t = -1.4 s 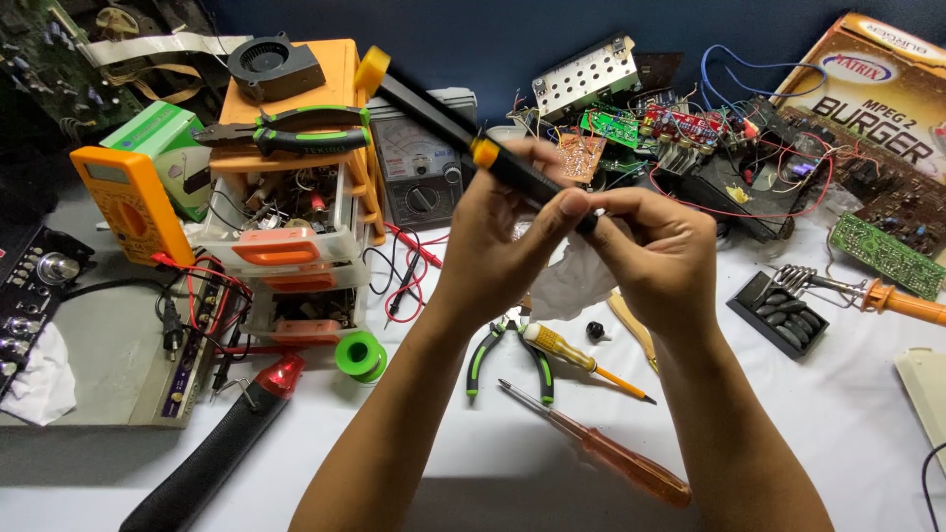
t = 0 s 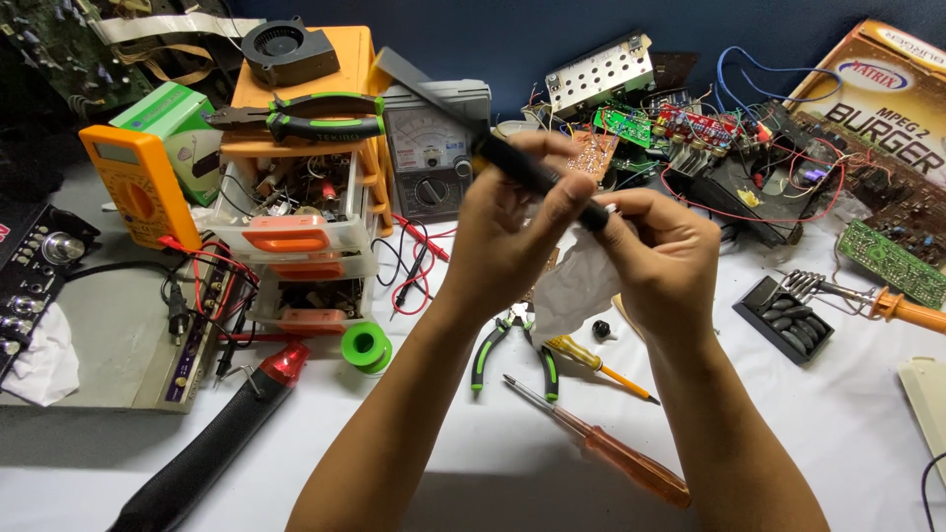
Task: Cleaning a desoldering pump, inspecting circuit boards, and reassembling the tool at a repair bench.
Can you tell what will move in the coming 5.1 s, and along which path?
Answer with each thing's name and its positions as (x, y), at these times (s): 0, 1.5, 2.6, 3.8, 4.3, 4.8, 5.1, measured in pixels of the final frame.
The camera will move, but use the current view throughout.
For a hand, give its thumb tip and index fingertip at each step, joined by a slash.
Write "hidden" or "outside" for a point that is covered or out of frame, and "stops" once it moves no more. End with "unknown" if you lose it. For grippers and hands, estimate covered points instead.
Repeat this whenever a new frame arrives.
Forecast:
black and yellow desoldering pump: (492, 146) (497, 130) (494, 138) (447, 120) (420, 129) (403, 333) (422, 427)
crumpled white tissue: (573, 284) (572, 288) (579, 284) (576, 288) (572, 298) (590, 272) (547, 344)
left hand: (584, 185)/(573, 156) (593, 207)/(574, 181) (586, 210)/(588, 144) (484, 135)/(496, 95) (477, 124)/(474, 137) (457, 391)/(420, 318) (440, 471)/(423, 427)
right hand: (593, 209)/(594, 204) (592, 211)/(585, 213) (600, 208)/(606, 203) (583, 231)/(583, 216) (587, 232)/(584, 215) (612, 211)/(596, 195) (488, 283)/(478, 279)

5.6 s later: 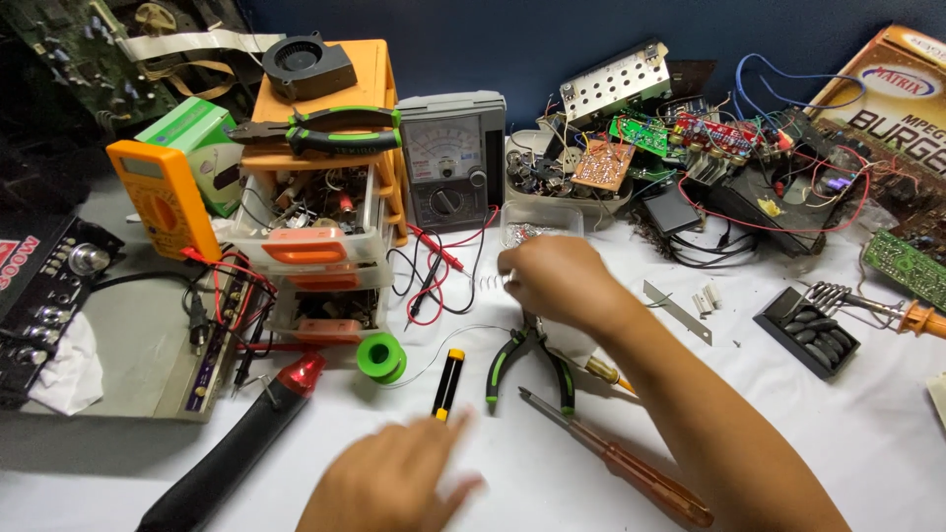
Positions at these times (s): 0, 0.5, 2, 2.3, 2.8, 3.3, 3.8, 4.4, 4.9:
crumpled white tissue: (582, 318) (604, 282) (570, 213) (583, 205) (623, 245) (624, 265) (626, 283) (622, 280) (606, 273)
metal coil spring: (495, 281) hidden (578, 104) (578, 107) (559, 104) (580, 155) (547, 184) (536, 186) (555, 163)
left hand: (482, 471)/(464, 408) (518, 449)/(512, 392) (553, 130)/(555, 102) (555, 130)/(554, 99) (549, 134)/(547, 88) (554, 187)/(563, 164) (535, 201)/(540, 182) (536, 196)/(538, 181) (552, 190)/(553, 149)
right hand: (517, 285)/(518, 282) (571, 215)/(565, 203) (601, 151)/(603, 131) (603, 157)/(607, 130) (647, 157)/(619, 143) (587, 185)/(584, 168) (580, 201)/(624, 127) (589, 201)/(637, 105) (563, 181)/(562, 163)

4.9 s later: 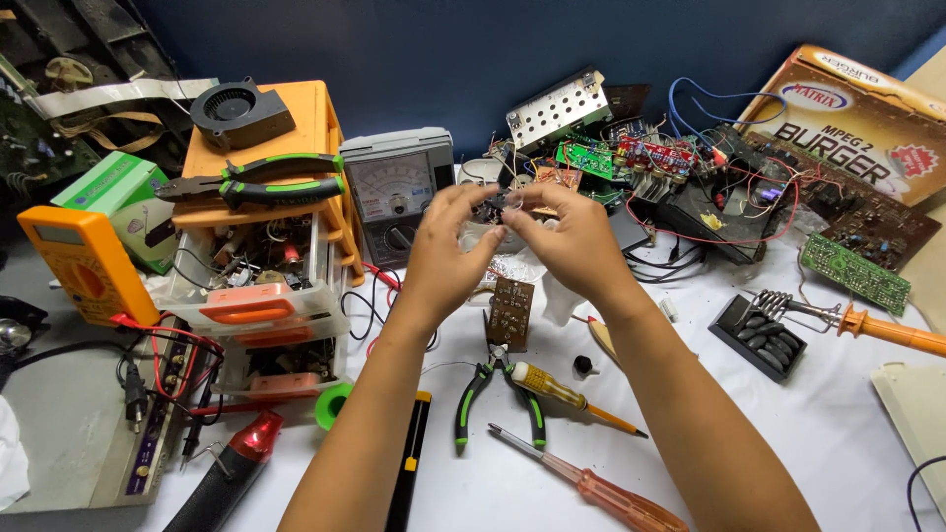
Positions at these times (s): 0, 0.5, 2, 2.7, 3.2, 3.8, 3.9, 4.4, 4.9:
crumpled white tissue: (562, 299) (572, 293) (512, 461) stops
metal coil spring: (492, 211) (481, 205) (455, 196) (471, 202) (475, 202) (476, 203) (476, 202) (481, 203) (493, 204)
gray cutter blade: hidden hidden (639, 330) (632, 325) (625, 318) (660, 246) (642, 226) (557, 186) (541, 201)
left hand: (498, 226)/(496, 186) (484, 213)/(468, 186) (469, 211)/(455, 160) (464, 215)/(457, 152) (464, 216)/(449, 149) (475, 216)/(470, 168) (476, 216)/(476, 174) (469, 203)/(490, 185) (479, 214)/(497, 198)
right hand: (508, 217)/(506, 199) (526, 203)/(526, 212) (685, 359)/(672, 330) (652, 346)/(647, 335) (648, 338)/(641, 326) (685, 268)/(668, 253) (657, 256)/(646, 238) (575, 220)/(555, 200) (558, 210)/(547, 197)

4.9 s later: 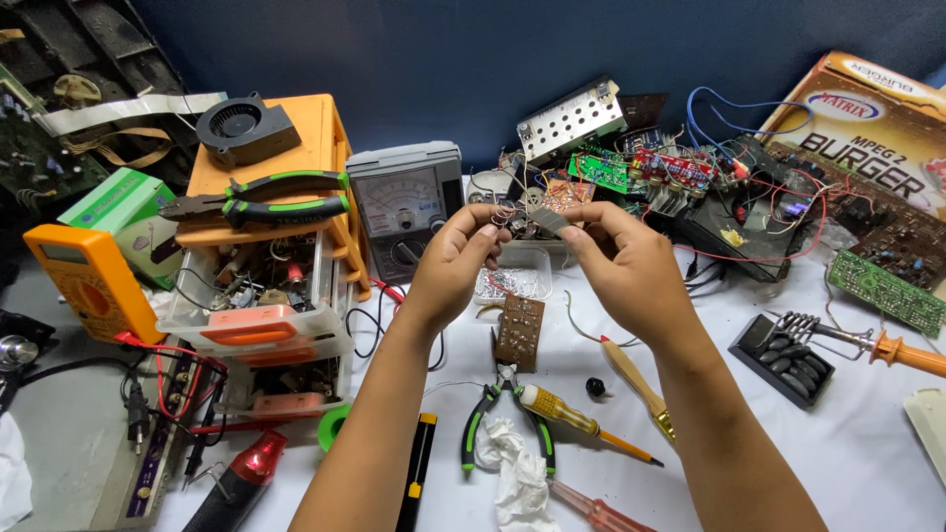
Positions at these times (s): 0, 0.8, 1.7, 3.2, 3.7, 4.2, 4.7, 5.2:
left hand: (488, 233)/(507, 217) (501, 234)/(520, 219) stops

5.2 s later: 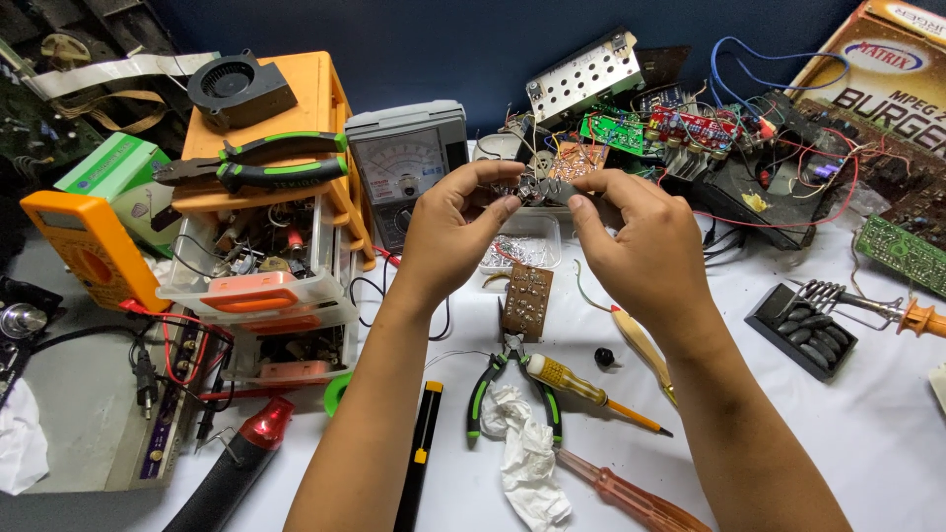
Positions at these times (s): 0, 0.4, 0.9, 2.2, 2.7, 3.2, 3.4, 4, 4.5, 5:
metal coil spring: (523, 189) (523, 192) (525, 191) (532, 186) (527, 189) (521, 166) (521, 172) (531, 167) stops
gray cutter blade: (562, 191) (560, 192) (558, 192) (554, 189) (549, 190) (544, 168) (543, 175) (550, 169) stops
left hand: (513, 200)/(519, 167) (514, 196)/(522, 169) (515, 202)/(521, 174) (507, 197)/(523, 172) (511, 203)/(515, 177) (511, 185)/(518, 164) stops
right hand: (577, 198)/(570, 185) (580, 194)/(573, 183) (576, 199)/(572, 184) (572, 188)/(567, 175) (562, 196)/(560, 179) (553, 175)/(555, 159) (551, 180)/(551, 167) (560, 174)/(560, 160) stops

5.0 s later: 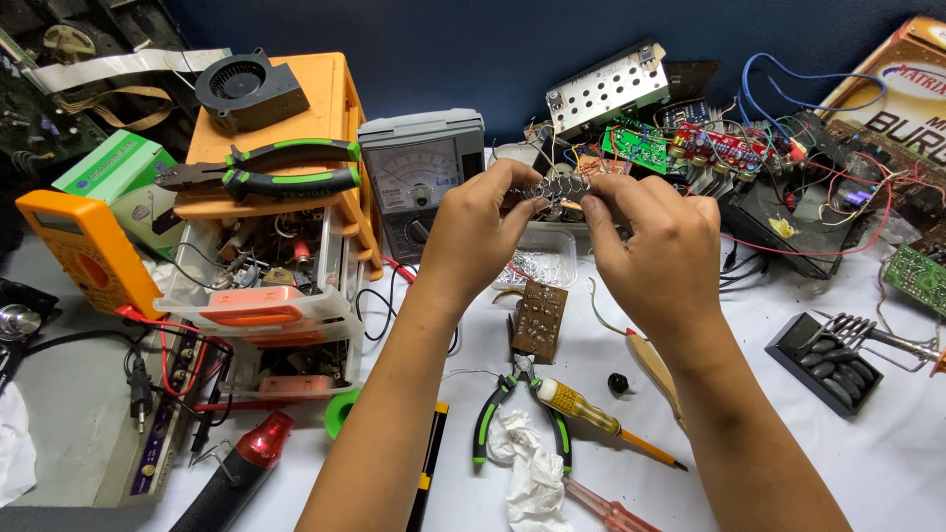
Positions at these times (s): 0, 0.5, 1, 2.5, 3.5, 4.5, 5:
left hand: (534, 201)/(539, 177) (531, 194)/(544, 169) (533, 193)/(544, 167) (537, 196)/(544, 169) (538, 196)/(546, 168) (547, 196)/(548, 153) (547, 195)/(549, 151)

